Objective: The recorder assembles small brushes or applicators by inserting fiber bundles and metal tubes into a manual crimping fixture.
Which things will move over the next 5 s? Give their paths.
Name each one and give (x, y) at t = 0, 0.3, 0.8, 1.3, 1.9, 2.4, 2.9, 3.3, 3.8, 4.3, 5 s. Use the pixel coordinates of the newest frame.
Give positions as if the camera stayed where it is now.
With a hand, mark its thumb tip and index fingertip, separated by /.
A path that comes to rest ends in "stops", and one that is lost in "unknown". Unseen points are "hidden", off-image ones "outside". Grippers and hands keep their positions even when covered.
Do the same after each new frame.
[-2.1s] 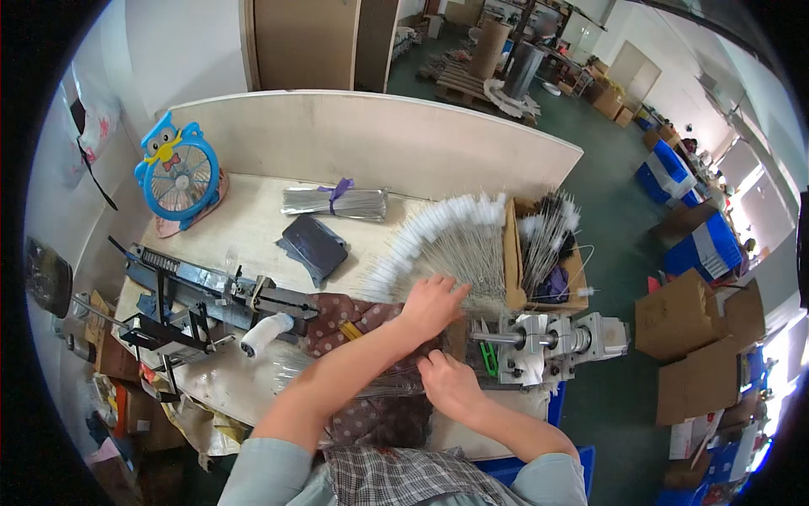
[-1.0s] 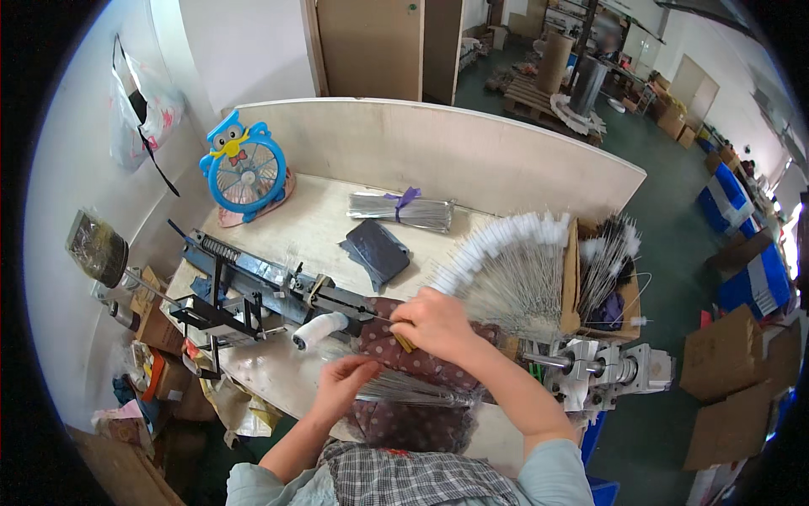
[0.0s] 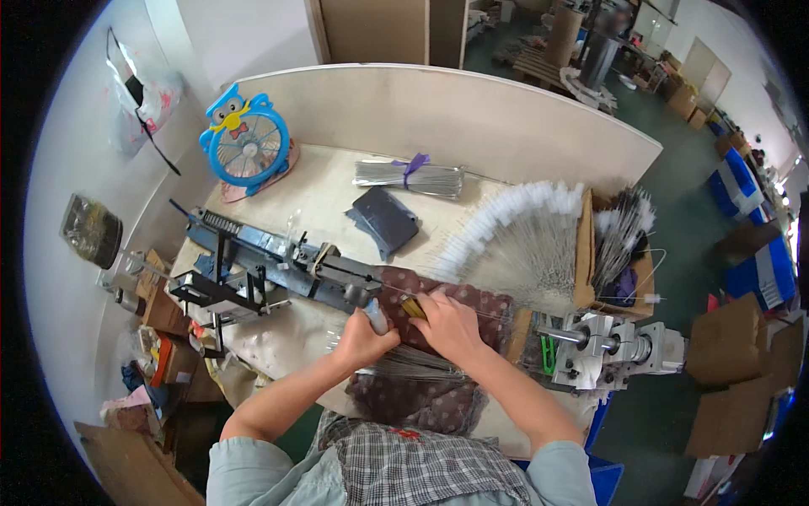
small brass bristle clip: (413, 309) (416, 327) (421, 331) (461, 309) (412, 290) (409, 299) (404, 293) (401, 292) (404, 294) (404, 292) (411, 297)
white bristle tuft: hidden hidden hidden (449, 312) (410, 297) (411, 296) (403, 294) (404, 296) (412, 297) stops
left hand: (392, 334)/(386, 330) (303, 309)/(311, 314) (286, 318)/(291, 322) (448, 314)/(458, 317) (404, 299)/(413, 305) (384, 291)/(414, 292) (398, 301)/(404, 298) (403, 301)/(408, 299) (407, 299)/(411, 298) (402, 297)/(404, 305) (367, 295)/(409, 296)
right hand: (417, 314)/(422, 306) (420, 336)/(428, 328) (434, 336)/(435, 324) (470, 315)/(471, 303) (424, 292)/(427, 284) (409, 304)/(416, 286) (421, 308)/(416, 294) (418, 310)/(412, 293) (426, 311)/(426, 293) (420, 308)/(420, 290) (442, 319)/(444, 308)

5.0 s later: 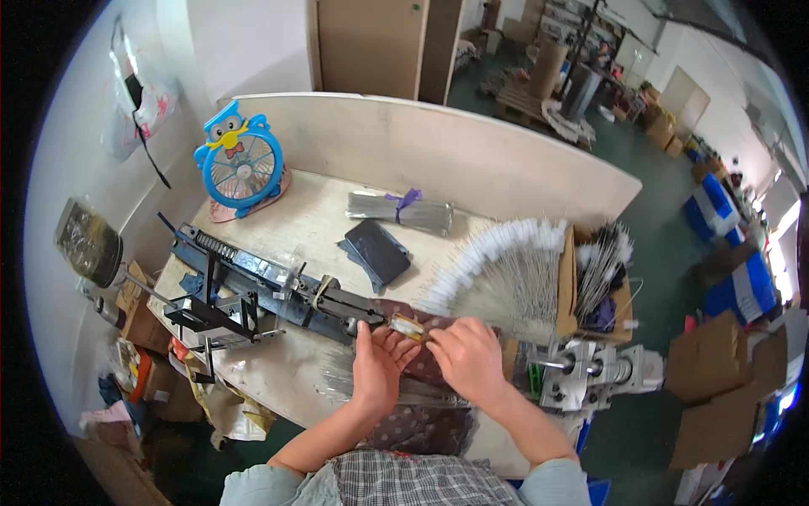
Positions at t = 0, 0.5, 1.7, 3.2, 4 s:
white-wrapped clamp lever handle: (376, 357) (376, 357) (331, 333) (336, 346) (383, 363)
wire brush stem: hidden hidden (442, 394) (384, 320) (414, 326)
left hand: (361, 323)/(401, 324) (293, 352)/(299, 342) (331, 325)/(359, 345) (345, 349)/(369, 365) (385, 347)/(388, 352)
right hand: (435, 346)/(437, 336) (451, 394)/(451, 392) (488, 398)/(485, 389) (391, 326)/(395, 321) (419, 351)/(416, 340)

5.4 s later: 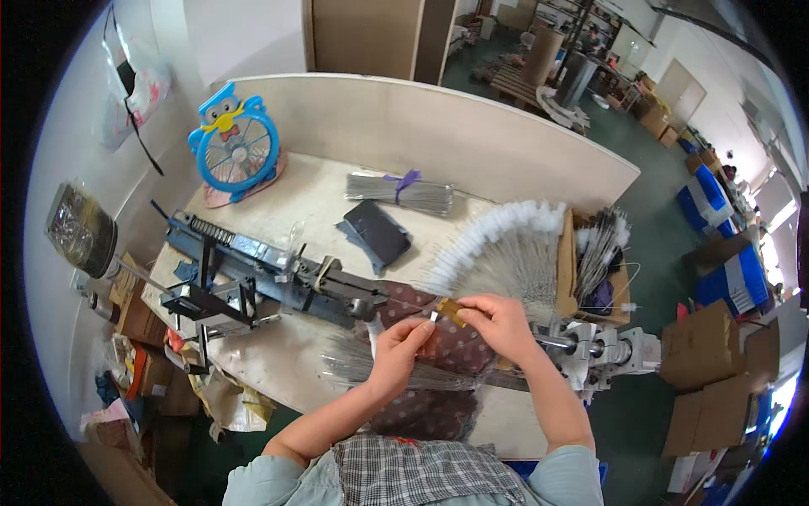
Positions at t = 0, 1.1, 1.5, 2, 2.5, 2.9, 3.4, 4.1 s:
small brass bristle clip: (450, 311) (413, 308) (416, 307) (414, 305) (414, 305) (412, 304) (414, 304) (407, 323)
white bristle tuft: (434, 318) (406, 305) (407, 304) (413, 307) stops
left hand: (423, 329)/(431, 332) (392, 303)/(417, 314) (392, 307)/(408, 308) (406, 311)/(409, 309) (402, 311)/(407, 310) (405, 310)/(407, 307) (372, 304)/(403, 309) (366, 338)/(372, 328)
right hand: (465, 314)/(464, 301) (422, 306)/(424, 301) (415, 314)/(419, 295) (426, 320)/(424, 305) (421, 316)/(422, 298) (423, 319)/(425, 304) (434, 322)/(440, 304) (457, 380)/(458, 379)

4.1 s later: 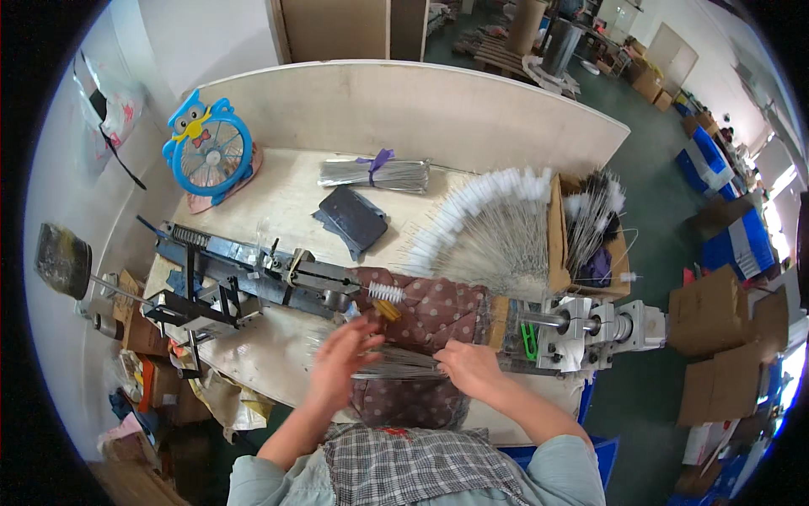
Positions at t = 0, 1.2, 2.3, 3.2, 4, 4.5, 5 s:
white-wrapped clamp lever handle: hidden (361, 329) (335, 325) (335, 325) (335, 325) (373, 333) (363, 326)
wire brush stem: (442, 304) (442, 304) (463, 272) hidden hidden hidden hidden
wire brush stem: hidden (420, 358) hidden (493, 292) (369, 289) (365, 286) (391, 294)
white bristle tuft: (386, 292) (386, 292) (415, 260) hidden hidden hidden hidden
left hand: (343, 328)/(353, 316) (361, 302)/(370, 311) (494, 303)/(488, 300) (410, 331)/(416, 328) (350, 331)/(372, 347) (367, 317)/(362, 337) (379, 323)/(381, 330)
right hand: (446, 364)/(447, 363) (462, 359)/(454, 348) (523, 293)/(522, 280) (523, 294)/(525, 288) (376, 297)/(379, 291) (371, 291)/(376, 287) (408, 328)/(409, 319)

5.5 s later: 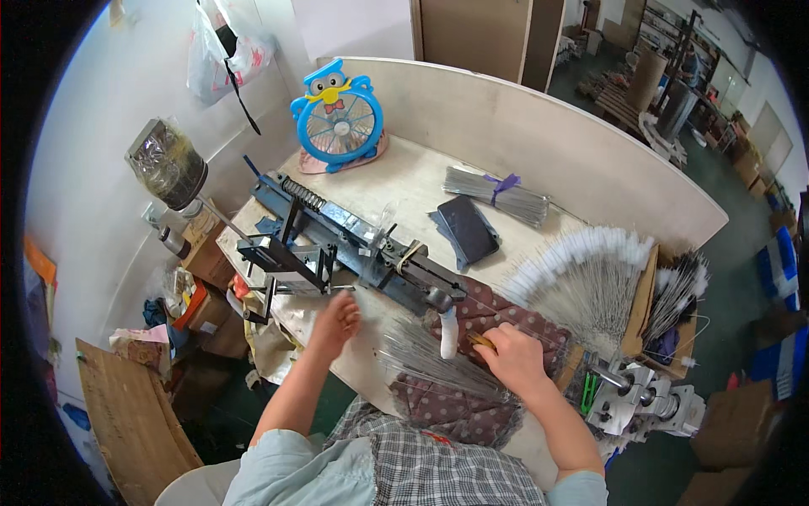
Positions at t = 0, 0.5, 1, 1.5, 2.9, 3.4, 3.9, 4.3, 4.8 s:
small brass bristle clip: (480, 340) (494, 348) (523, 337) (493, 305) stops
white bristle tuft: hidden (351, 293) (534, 327) (494, 307) (478, 302) (477, 307) (482, 307) (479, 304) (475, 307)
left hand: (345, 294)/(352, 301) (357, 304)/(364, 309) (511, 331)/(516, 335) (477, 311)/(483, 317) (475, 309)/(482, 312) (472, 311)/(484, 312) (480, 311)/(484, 309) (484, 311)/(483, 312) (475, 307)/(485, 309)
right hand: (478, 349)/(488, 342) (502, 354)/(506, 342) (536, 346)/(538, 331) (500, 310)/(502, 302) (491, 322)/(490, 303) (492, 322)/(498, 304) (497, 323)/(501, 308) (498, 323)/(500, 308) (491, 319)/(494, 304)

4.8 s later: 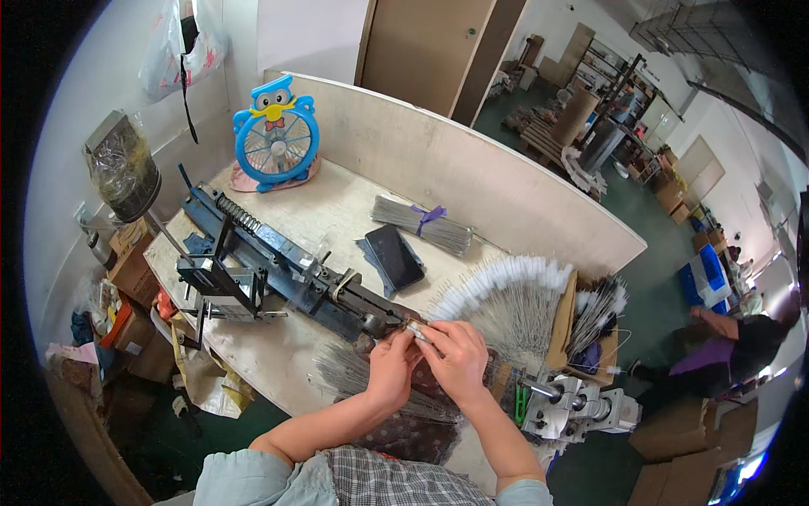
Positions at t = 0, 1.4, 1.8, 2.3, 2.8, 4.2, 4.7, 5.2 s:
white-wrapped clamp lever handle: (407, 360) (407, 360) (407, 360) (407, 360) (361, 323) (351, 324) (351, 324) (365, 341)
small brass bristle clip: (418, 329) (418, 346) (418, 346) (418, 346) (418, 346) (418, 346) (418, 346) hidden
wire brush stem: hidden hidden hidden (409, 416) hidden (479, 374) (396, 320) (398, 322)
white bristle tuft: (417, 331) (449, 334) (449, 334) (449, 334) (449, 334) hidden hidden hidden
left hand: (407, 332)/(416, 333) (383, 345)/(399, 345) (180, 323)/(185, 321) (267, 343)/(278, 336) (345, 324)/(378, 344) (359, 372)/(361, 365) (360, 347)/(369, 354) (373, 349)/(352, 353)
right hand: (423, 343)/(426, 328) (453, 387)/(457, 378) (455, 419)/(458, 413) (474, 414)/(469, 408) (510, 400)/(505, 388) (509, 370)/(510, 366) (403, 329)/(406, 325) (402, 327)/(406, 324)

